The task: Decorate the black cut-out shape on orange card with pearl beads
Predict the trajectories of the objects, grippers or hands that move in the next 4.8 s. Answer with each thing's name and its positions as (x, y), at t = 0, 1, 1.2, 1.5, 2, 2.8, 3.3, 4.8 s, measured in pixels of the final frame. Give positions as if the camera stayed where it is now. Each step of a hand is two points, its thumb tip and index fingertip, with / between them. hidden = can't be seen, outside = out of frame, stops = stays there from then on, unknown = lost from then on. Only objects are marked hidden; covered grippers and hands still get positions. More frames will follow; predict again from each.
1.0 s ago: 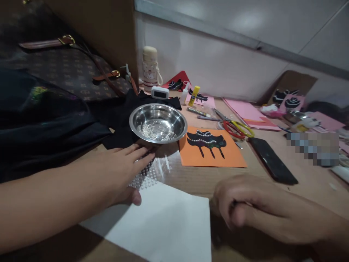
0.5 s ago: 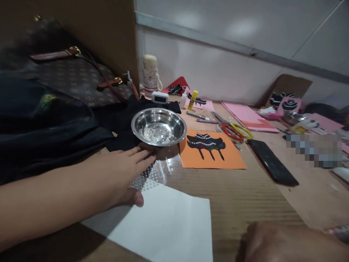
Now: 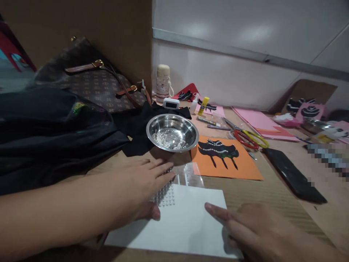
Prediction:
white paper sheet: (173, 220) (186, 193) (186, 193) (186, 192) (192, 193) stops
clear sheet of pearl stickers: (169, 188) (181, 184) (178, 178) (178, 176) (180, 184) (180, 178) stops
left hand: (157, 212)/(173, 175) (174, 209)/(184, 176) (175, 194)/(183, 173) (173, 223)/(182, 176) (180, 223)/(179, 181) (180, 201)/(187, 182) (173, 196)/(185, 180) (179, 199)/(185, 180)
right hand: (239, 224)/(208, 210) (240, 199)/(221, 183) (242, 205)/(223, 188) (242, 205)/(225, 185) (248, 199)/(232, 190) (202, 167)/(195, 168) (197, 170)/(191, 169) (197, 171)/(191, 172)

